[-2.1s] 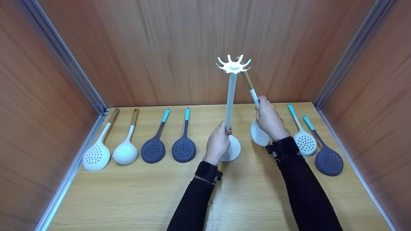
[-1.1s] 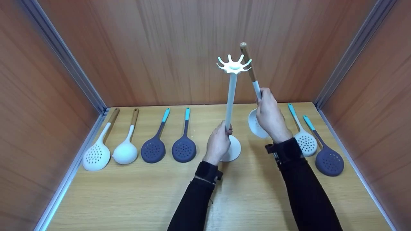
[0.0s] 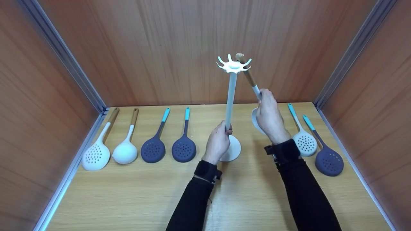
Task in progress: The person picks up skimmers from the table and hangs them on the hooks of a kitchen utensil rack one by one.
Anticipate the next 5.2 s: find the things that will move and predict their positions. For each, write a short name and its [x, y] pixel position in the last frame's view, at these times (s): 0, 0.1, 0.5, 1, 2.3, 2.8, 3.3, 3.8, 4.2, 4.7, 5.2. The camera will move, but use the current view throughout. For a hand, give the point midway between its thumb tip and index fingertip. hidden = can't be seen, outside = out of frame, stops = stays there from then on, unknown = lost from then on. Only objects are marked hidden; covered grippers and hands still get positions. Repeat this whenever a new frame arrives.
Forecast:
white skimmer with wooden handle: [260, 101] [260, 101] [258, 102] [253, 103] [244, 104] [239, 104] stops
right hand: [257, 96] [257, 96] [255, 98] [250, 99] [241, 103] [239, 103] [239, 104] [242, 108] [248, 111] [255, 112] [263, 116]

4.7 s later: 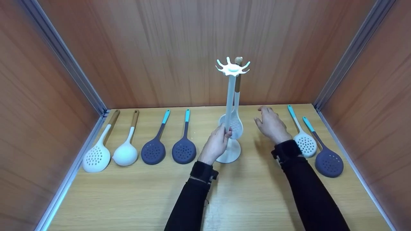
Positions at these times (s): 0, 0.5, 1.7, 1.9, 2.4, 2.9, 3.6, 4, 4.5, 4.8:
pale skimmer with turquoise handle: [283, 141] [283, 141] [283, 141] [283, 141] [283, 140] [283, 140] [282, 137] [281, 134] [280, 129] [280, 127]
right hand: [254, 113] [263, 117] [276, 138] [278, 140] [279, 142] [281, 141] [277, 135] [277, 133] [276, 128] [275, 125]

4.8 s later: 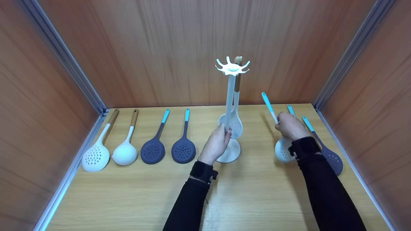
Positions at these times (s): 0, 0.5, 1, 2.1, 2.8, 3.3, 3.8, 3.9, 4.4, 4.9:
pale skimmer with turquoise handle: [279, 127] [278, 124] [277, 120] [276, 114] [276, 110] [276, 109] [274, 108] stops
right hand: [275, 125] [273, 121] [272, 117] [272, 110] [272, 106] [272, 105] [270, 104] stops

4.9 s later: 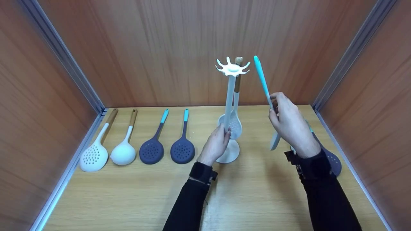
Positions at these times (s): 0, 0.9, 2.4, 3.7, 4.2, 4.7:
pale skimmer with turquoise handle: [272, 107] [270, 108] [263, 112] [254, 109] [252, 107] [248, 107]
right hand: [267, 103] [265, 104] [259, 108] [252, 107] [249, 106] [244, 107]

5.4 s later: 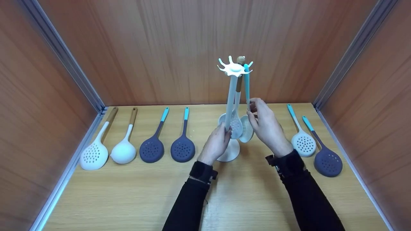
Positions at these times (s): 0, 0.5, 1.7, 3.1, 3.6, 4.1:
right hand: [246, 108] [251, 106] [271, 109] [290, 122] [293, 126] [292, 130]

